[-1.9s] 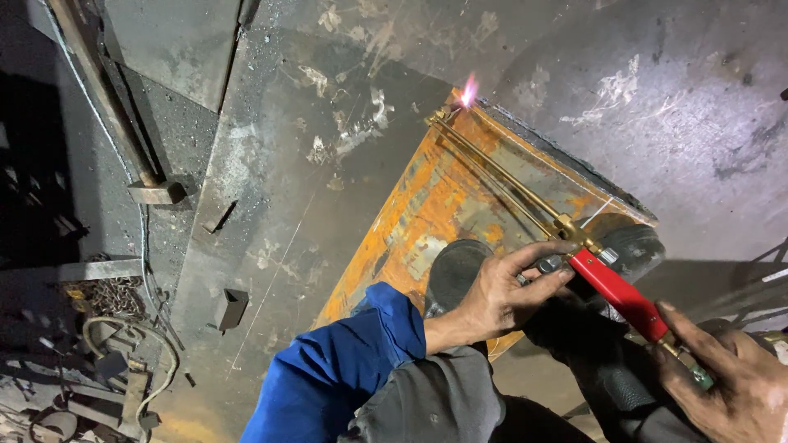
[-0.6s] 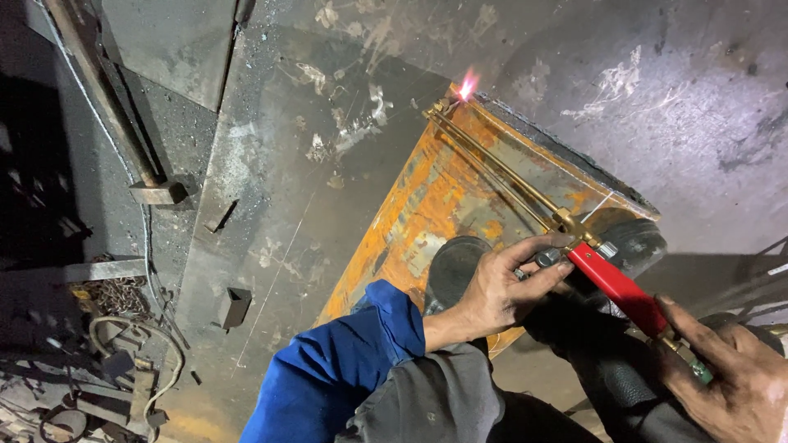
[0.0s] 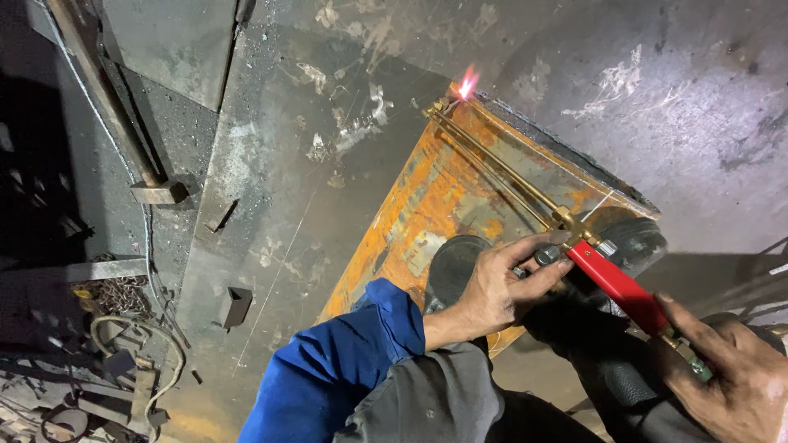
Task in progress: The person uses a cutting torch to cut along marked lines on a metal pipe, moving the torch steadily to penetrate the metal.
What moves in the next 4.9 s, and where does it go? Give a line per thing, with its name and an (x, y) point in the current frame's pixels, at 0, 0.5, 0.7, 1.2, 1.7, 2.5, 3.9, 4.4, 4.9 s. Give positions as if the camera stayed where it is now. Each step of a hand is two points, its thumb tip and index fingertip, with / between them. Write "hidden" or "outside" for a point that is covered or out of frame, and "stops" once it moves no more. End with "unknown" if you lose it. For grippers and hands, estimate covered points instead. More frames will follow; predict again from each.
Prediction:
right hand: (662, 354)/(656, 317) (656, 354)/(672, 300) (660, 357)/(671, 305) (658, 358)/(656, 349) (660, 365)/(661, 362) (659, 356)/(655, 345) stops

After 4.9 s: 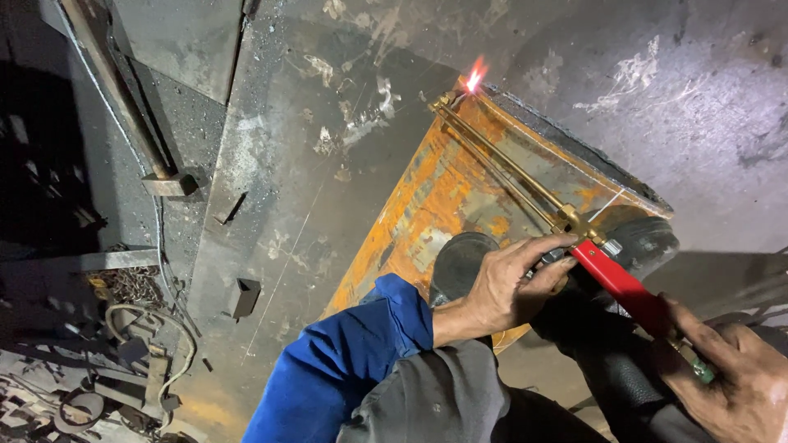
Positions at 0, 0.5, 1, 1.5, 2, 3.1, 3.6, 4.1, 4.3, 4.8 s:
right hand: (667, 356)/(665, 351) (664, 357)/(660, 323) (664, 355)/(657, 340) (661, 359)/(664, 354) (664, 362)/(669, 355) (671, 355)/(665, 347) (672, 356)/(668, 346) (670, 361)/(681, 305) (673, 355)/(680, 307) (674, 360)/(666, 349)

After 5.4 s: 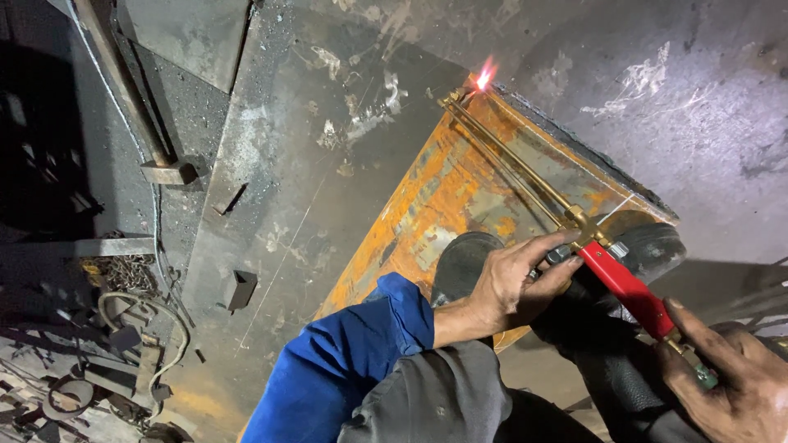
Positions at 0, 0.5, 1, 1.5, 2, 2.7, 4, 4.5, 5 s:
right hand: (673, 361)/(666, 340) (668, 358)/(677, 308) (672, 364)/(681, 317) (665, 364)/(663, 343) (667, 361)/(678, 313) (672, 366)/(667, 359) (673, 363)/(668, 322) (668, 365)/(673, 314) (669, 364)/(664, 355)

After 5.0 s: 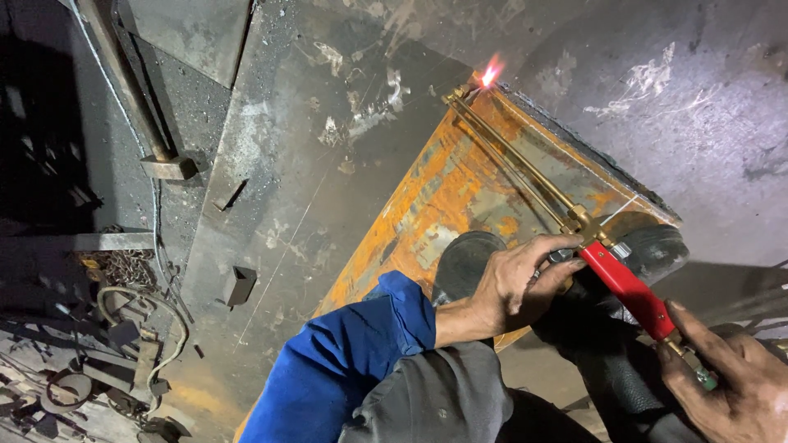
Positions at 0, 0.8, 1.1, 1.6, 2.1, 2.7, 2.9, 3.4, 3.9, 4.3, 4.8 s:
right hand: (670, 362)/(666, 352) (669, 361)/(660, 345) (673, 366)/(678, 321) (671, 369)/(662, 349) (669, 369)/(683, 311) (676, 369)/(665, 353) (672, 364)/(665, 357) (671, 366)/(669, 343) (668, 370)/(671, 333) (667, 369)/(683, 321) (675, 371)/(666, 369)

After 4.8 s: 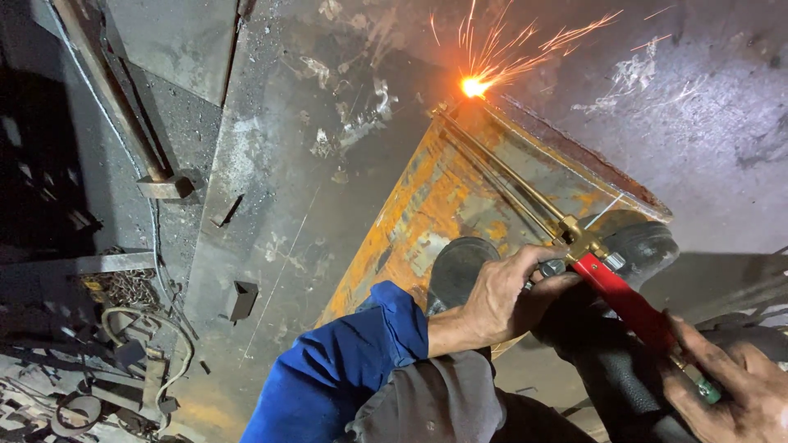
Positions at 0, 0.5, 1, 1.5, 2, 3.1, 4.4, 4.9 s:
brass cutting torch with red handle: (581, 246) (582, 247) (581, 247) (580, 249) (583, 251) (586, 254) (592, 263) (593, 264)
left hand: (571, 288)/(561, 248) (572, 290)/(562, 251) (572, 292)/(562, 247) (571, 293)/(561, 251) (565, 295)/(560, 256) (572, 302)/(564, 261) (574, 308)/(572, 269) (577, 310)/(575, 271)
right hand: (682, 369)/(673, 367) (675, 377)/(666, 368) (672, 378)/(660, 355) (671, 375)/(680, 320) (672, 376)/(684, 327) (676, 382)/(682, 347) (673, 390)/(670, 377) (675, 397)/(689, 346)

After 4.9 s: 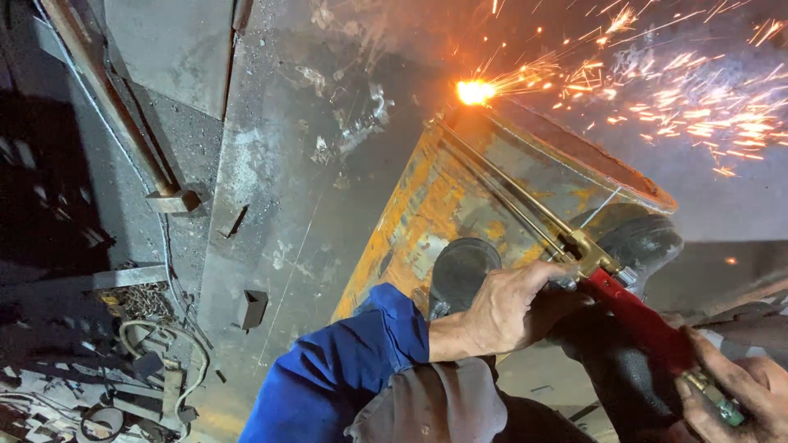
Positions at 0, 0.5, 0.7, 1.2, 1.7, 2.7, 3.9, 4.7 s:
brass cutting torch with red handle: (591, 260) (591, 260) (590, 261) (588, 262) (588, 263) (585, 263) (572, 269) (719, 200)
left hand: (575, 309)/(570, 269) (574, 308)/(566, 271) (573, 309)/(564, 273) (574, 313)/(566, 275) (573, 313)/(566, 276) (575, 314)/(567, 279) (585, 329)/(571, 299) (723, 276)/(684, 238)
right hand: (687, 389)/(697, 336) (685, 386)/(692, 343) (688, 388)/(691, 343) (682, 383)/(691, 341) (688, 385)/(697, 339) (676, 384)/(672, 361) (705, 366)/(733, 307) outside

